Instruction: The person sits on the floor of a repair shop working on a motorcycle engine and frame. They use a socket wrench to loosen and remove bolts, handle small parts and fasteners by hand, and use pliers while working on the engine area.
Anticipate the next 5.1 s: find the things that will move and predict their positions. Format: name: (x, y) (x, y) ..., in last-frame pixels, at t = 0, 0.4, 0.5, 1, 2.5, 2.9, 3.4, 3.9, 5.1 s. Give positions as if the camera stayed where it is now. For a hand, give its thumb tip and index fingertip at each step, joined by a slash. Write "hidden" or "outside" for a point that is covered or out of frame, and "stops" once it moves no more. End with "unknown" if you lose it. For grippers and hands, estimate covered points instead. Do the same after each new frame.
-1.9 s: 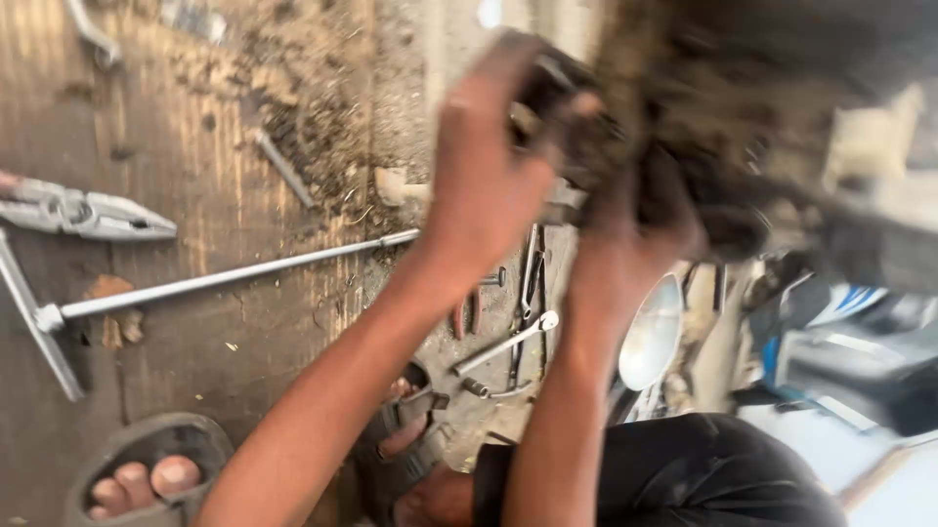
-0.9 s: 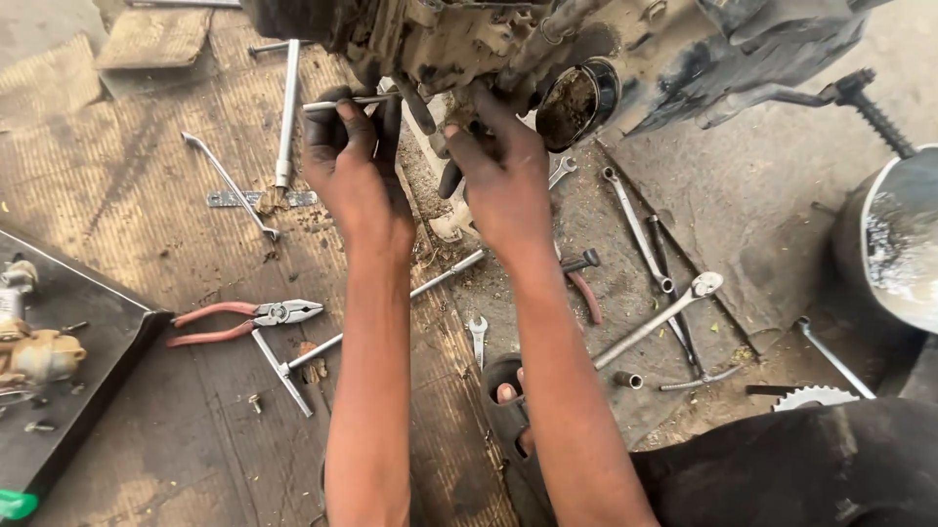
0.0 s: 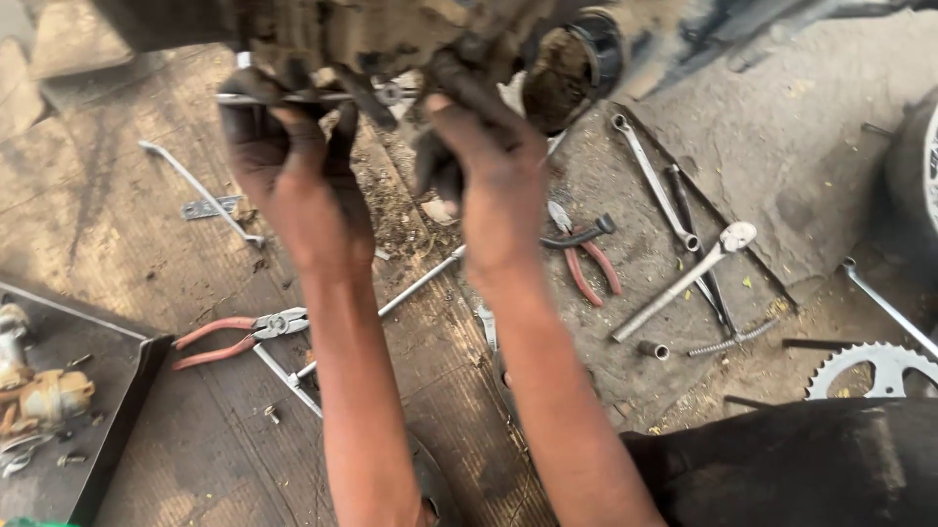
steel hex key: (300, 98) (370, 90) (356, 109) (477, 105) (616, 41) (599, 47) (585, 42) (588, 39) (557, 70)
left hand: (290, 97)/(269, 74) (341, 85)/(335, 64) (330, 86)/(327, 70) (479, 116)/(494, 101) (611, 51)/(621, 28) (599, 49)/(601, 36) (590, 43)/(588, 33) (589, 36)/(583, 32) (544, 66)/(543, 63)
right hand: (430, 105)/(417, 93) (441, 122)/(469, 76) (454, 117)/(476, 100) (571, 101)/(568, 141) (538, 115)/(524, 121) (536, 118)/(525, 118) (537, 114)/(527, 130) (532, 121)/(525, 126) (540, 117)/(538, 133)

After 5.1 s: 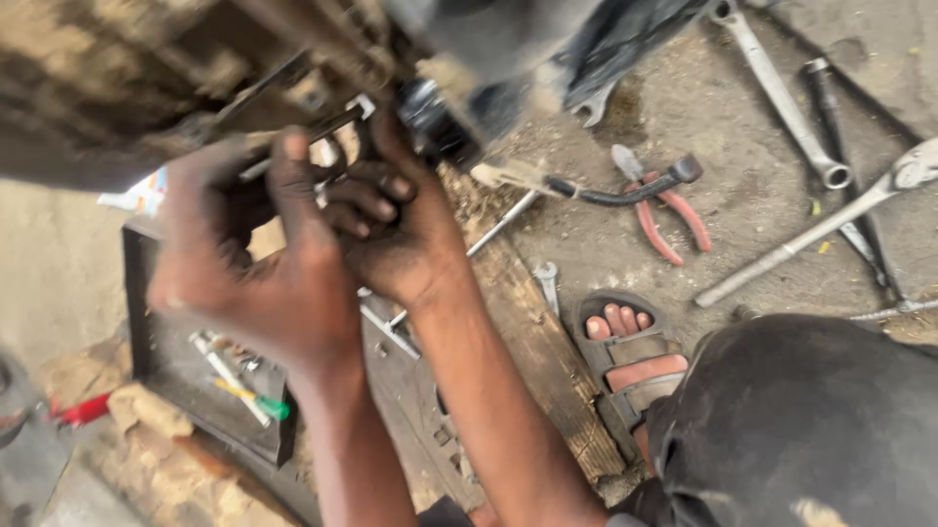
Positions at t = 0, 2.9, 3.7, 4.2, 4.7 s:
left hand: (278, 141)/(263, 149) (236, 141)/(253, 183) (220, 175)/(262, 185) (236, 190)/(284, 187) (250, 165)/(290, 180)
right hand: (396, 122)/(385, 157) (233, 154)/(252, 179) (232, 156)/(241, 161) (232, 141)/(242, 148) (239, 121)/(252, 134)

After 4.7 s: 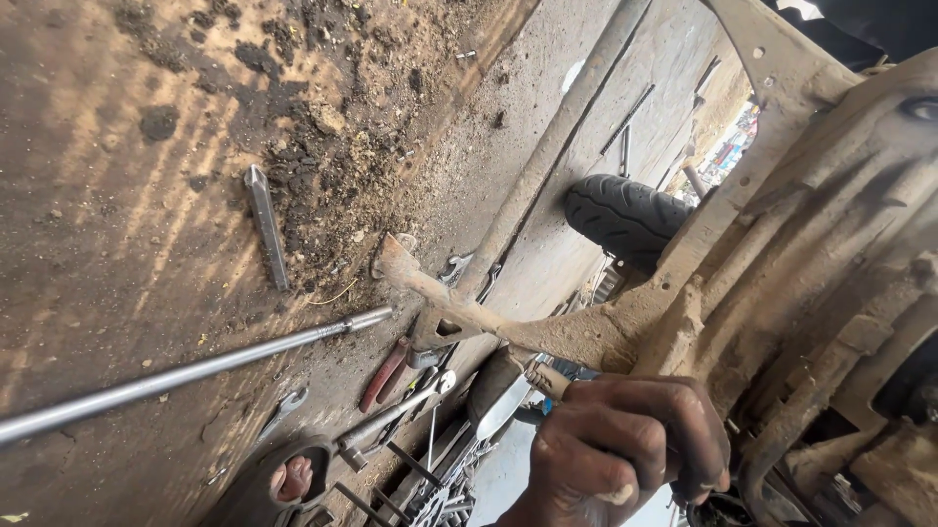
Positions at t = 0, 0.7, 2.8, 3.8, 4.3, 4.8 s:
left hand: (662, 482)/(628, 500) (669, 498)/(634, 509) outside outside outside outside
right hand: (723, 449)/(720, 489) (732, 487)/(724, 510) outside outside (907, 446)/(930, 434) (887, 440)/(911, 432)

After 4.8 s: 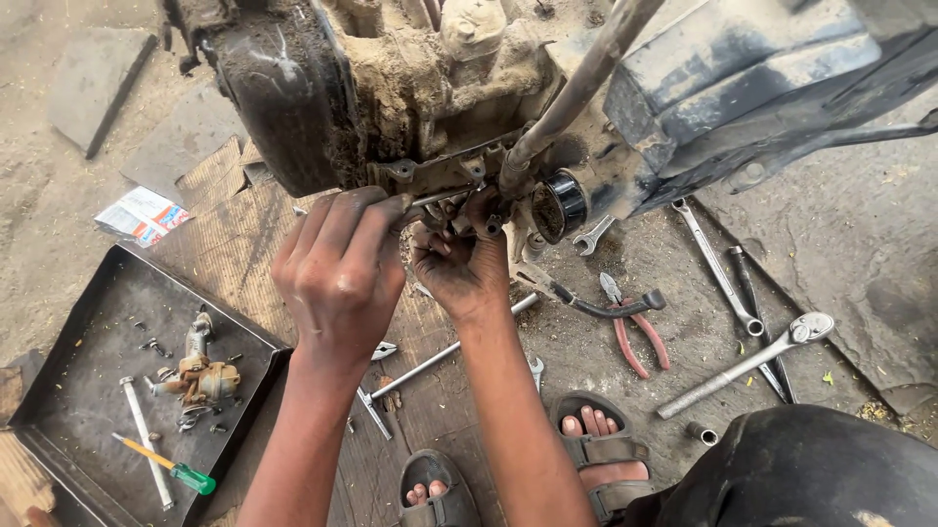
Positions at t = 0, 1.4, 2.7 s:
steel hex key: (437, 196) (465, 199) (469, 194)
left hand: (384, 217)/(389, 204) (404, 222)/(415, 207) (417, 233)/(433, 199)
right hand: (473, 193)/(454, 198) (500, 202)/(479, 219) (522, 192)/(495, 206)

